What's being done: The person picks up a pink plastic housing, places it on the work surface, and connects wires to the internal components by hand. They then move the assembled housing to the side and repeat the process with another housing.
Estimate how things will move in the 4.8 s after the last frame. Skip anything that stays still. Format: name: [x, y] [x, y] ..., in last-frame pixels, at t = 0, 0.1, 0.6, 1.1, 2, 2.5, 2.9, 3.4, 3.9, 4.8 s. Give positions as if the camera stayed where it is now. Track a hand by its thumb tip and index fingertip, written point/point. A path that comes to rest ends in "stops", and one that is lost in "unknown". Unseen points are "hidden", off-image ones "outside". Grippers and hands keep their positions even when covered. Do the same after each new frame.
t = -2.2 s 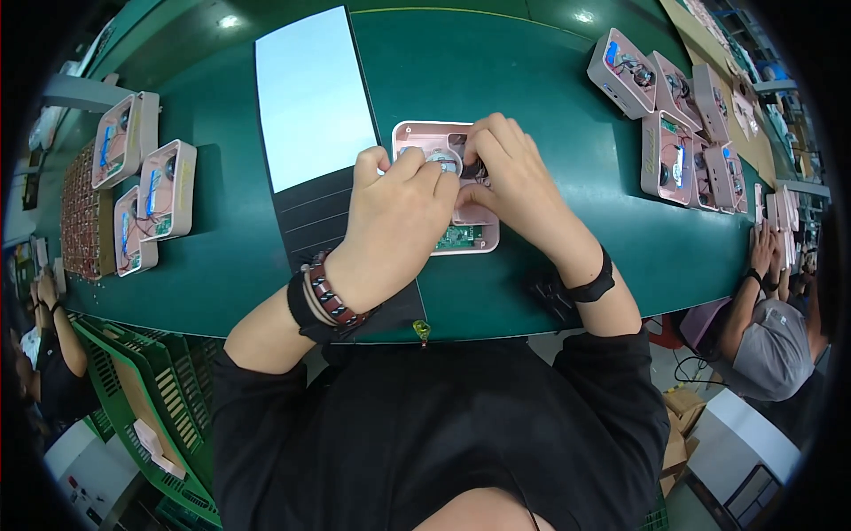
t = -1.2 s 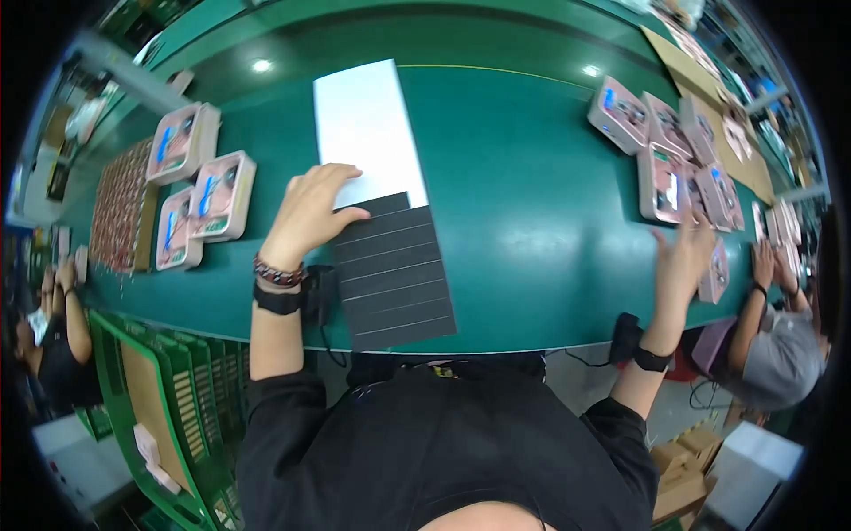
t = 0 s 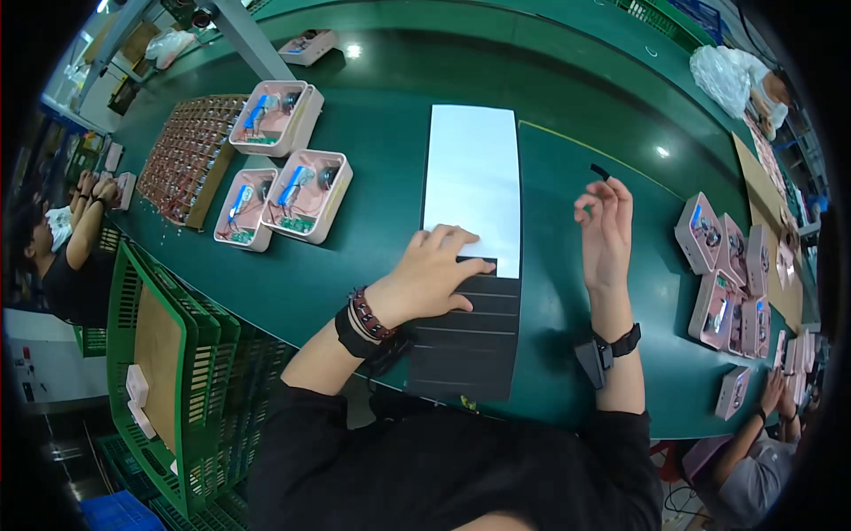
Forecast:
pink plastic housing with electronics: [307, 46] [307, 46] [330, 43] [595, 139] [618, 325] [613, 322] [611, 321] [610, 319] [608, 321] [602, 318]
small black tape strip: [600, 171] [583, 180] [587, 184] [660, 192] [615, 281] [611, 282] [606, 295] [596, 294] [583, 333] [580, 335]
left hand: [464, 296]/[482, 258] [473, 264]/[483, 230] [341, 39]/[341, 31] [551, 169]/[570, 165] [569, 339]/[569, 332] [568, 328]/[568, 327] [567, 330]/[570, 327] [568, 330]/[568, 328] [566, 331]/[569, 328] [572, 326]/[572, 329]
right hand: [609, 197]/[602, 180] [585, 202]/[588, 184] [568, 216]/[589, 187] [624, 214]/[654, 196] [585, 334]/[614, 292] [587, 334]/[604, 299] [585, 332]/[597, 326] [590, 329]/[600, 317] [583, 345]/[590, 338] [577, 335]/[592, 332]

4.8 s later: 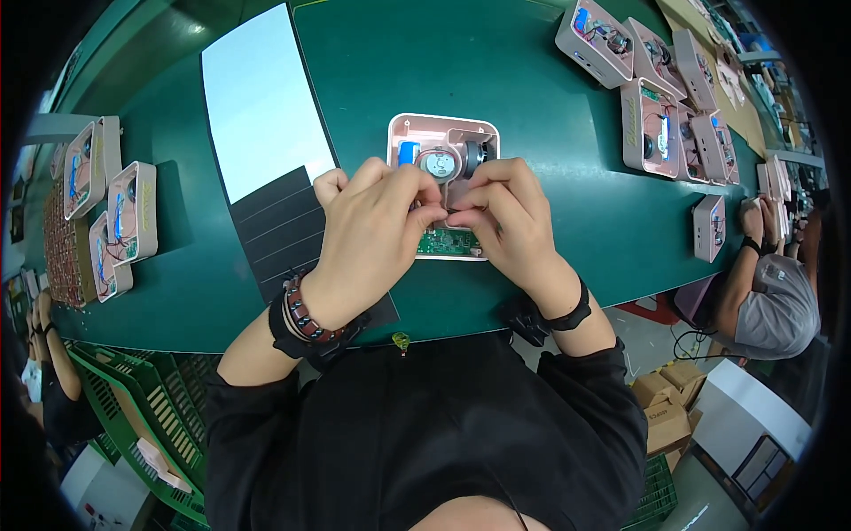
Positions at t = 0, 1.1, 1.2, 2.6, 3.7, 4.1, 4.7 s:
pink plastic housing with electronics: [443, 186] [444, 188] [445, 189] [679, 240] stops
pink plastic housing with electronics: hidden hidden hidden [93, 96] [93, 96] [93, 96] [139, 55]
small black tape strip: hidden hidden hidden hidden hidden [324, 173] [352, 50]
left hand: [431, 205]/[431, 210] [428, 212]/[431, 208] [428, 212]/[433, 208] [386, 212]/[388, 180] [321, 220]/[285, 190] [317, 221]/[285, 194] [152, 53]/[153, 42]
right hand: [451, 212]/[464, 202] [459, 211]/[468, 209] [459, 212]/[467, 209] [463, 248]/[467, 213] [334, 171]/[322, 156] [331, 166]/[328, 158] [362, 99]/[363, 52]

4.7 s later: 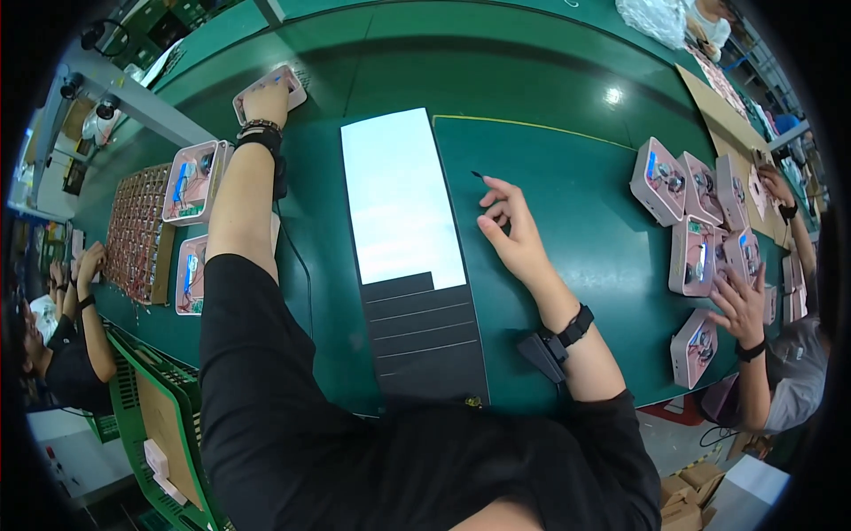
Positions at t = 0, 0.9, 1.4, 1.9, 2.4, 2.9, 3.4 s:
pink plastic housing with electronics: [270, 94] [512, 307] [525, 315] [522, 314] [520, 313] stops
small black tape strip: [477, 175] [494, 296] [529, 224] [508, 238] [509, 235] [523, 233] [512, 279]
left hand: [277, 96]/[279, 86] [452, 316]/[461, 319] [490, 294]/[490, 273] [501, 298]/[495, 292] [497, 298]/[492, 297] [497, 290]/[493, 292] [500, 295]/[497, 293]
right hand: [479, 219]/[485, 179] [515, 339]/[504, 309] [516, 305]/[524, 245] [522, 287]/[515, 250] [522, 291]/[515, 250] [535, 289]/[525, 260] [522, 283]/[525, 277]

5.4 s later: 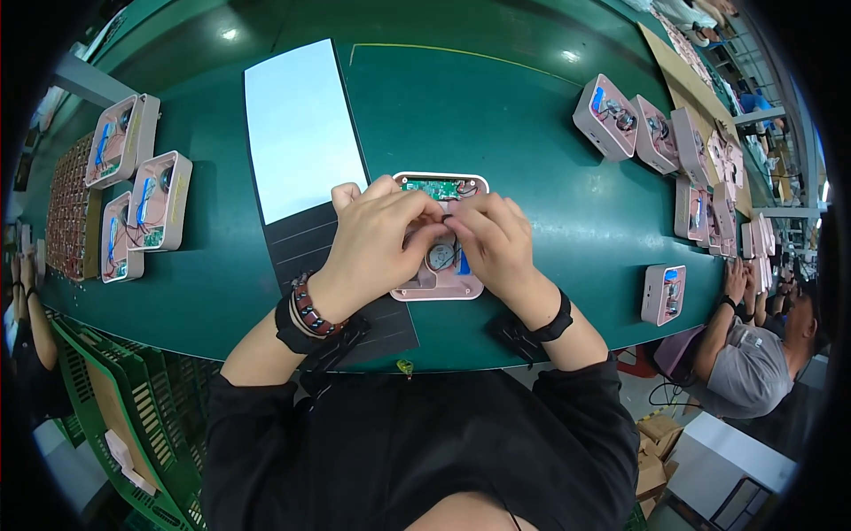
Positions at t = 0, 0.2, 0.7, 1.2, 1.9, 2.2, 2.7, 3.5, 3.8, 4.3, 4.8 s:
pink plastic housing with electronics: [439, 236] [440, 235] [442, 234] [442, 236] [440, 228] [441, 227] [439, 225] [433, 226] [437, 231] [589, 256] [665, 212]
left hand: [435, 226]/[432, 223] [432, 222]/[426, 220] [434, 222]/[424, 222] [432, 226]/[424, 227] [426, 230]/[421, 231] [426, 229]/[418, 231] [418, 221]/[413, 222] [406, 221]/[409, 208] [389, 239]/[377, 178] [428, 249]/[425, 174] [360, 250]/[343, 192]
right hand: [450, 221]/[454, 213] [449, 221]/[450, 212] [445, 223]/[448, 215] [449, 228]/[453, 219] [444, 232]/[451, 228] [444, 234]/[453, 225] [439, 231]/[446, 222] [449, 226]/[453, 207] [439, 310]/[436, 287] [533, 299]/[534, 295] [641, 263]/[656, 241]

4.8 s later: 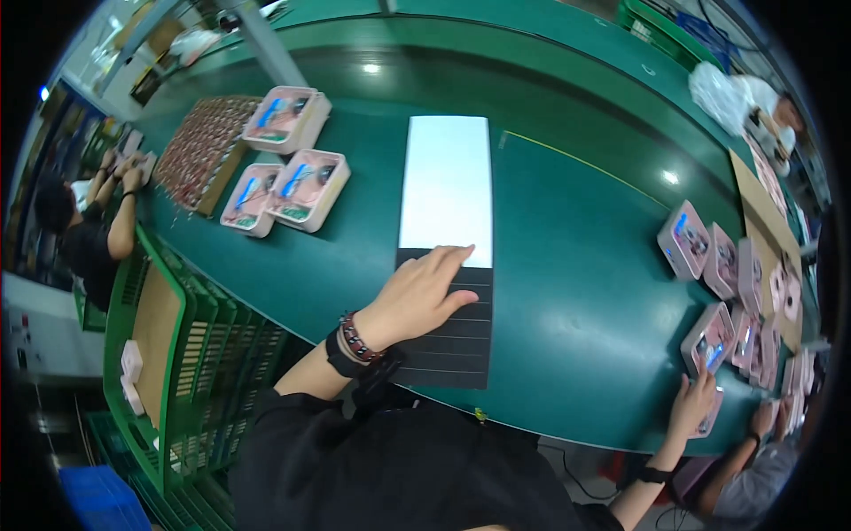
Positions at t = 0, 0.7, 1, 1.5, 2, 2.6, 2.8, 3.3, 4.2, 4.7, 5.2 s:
pink plastic housing with electronics: [308, 189] [308, 189] [308, 189] [308, 189] [301, 186] [556, 328] [553, 323] [556, 315] stops
small black tape strip: hidden hidden [468, 256] [470, 256] [549, 224] [578, 294] [532, 292] [552, 272] [561, 273] [575, 269] [565, 265]
left hand: [466, 296]/[468, 246] [389, 235]/[381, 207] [420, 308]/[426, 261] [410, 291]/[411, 248] [328, 191]/[329, 173] [498, 322]/[508, 328] [509, 313]/[519, 316] [538, 322]/[540, 306] [547, 308]/[547, 297] stops
right hand: [686, 379]/[703, 360] [518, 289]/[517, 265] [464, 259]/[466, 247] [479, 253]/[479, 241] [544, 275]/[551, 235] [569, 352]/[586, 299] [554, 343]/[549, 300] [556, 314]/[564, 275] [564, 314]/[569, 276] [561, 315]/[577, 279] [559, 318]/[570, 280]

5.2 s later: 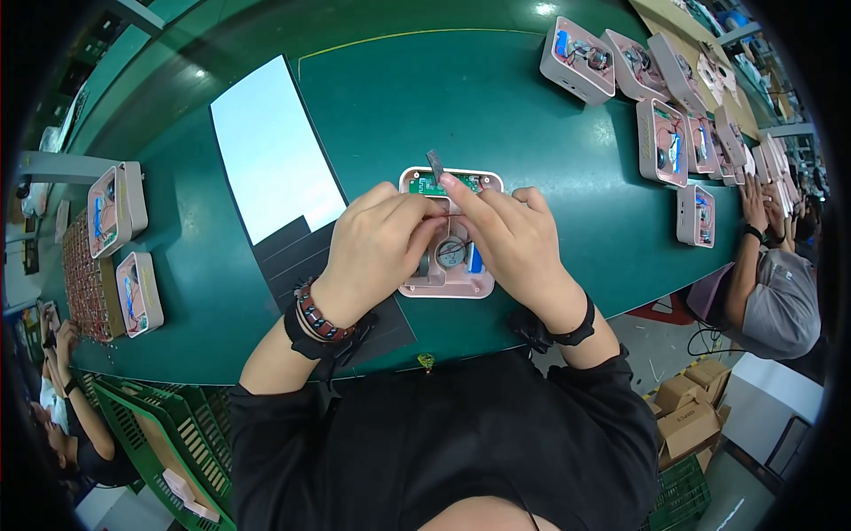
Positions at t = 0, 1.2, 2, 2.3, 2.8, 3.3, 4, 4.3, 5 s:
small black tape strip: [435, 162] [459, 215] stops
right hand: [464, 222]/[446, 181] [470, 215]/[472, 202] [465, 221]/[471, 218] [462, 220]/[471, 217] [464, 216]/[472, 218] [468, 218]/[471, 205] [459, 223]/[463, 215] [459, 221]/[467, 216] [465, 218]/[472, 217]

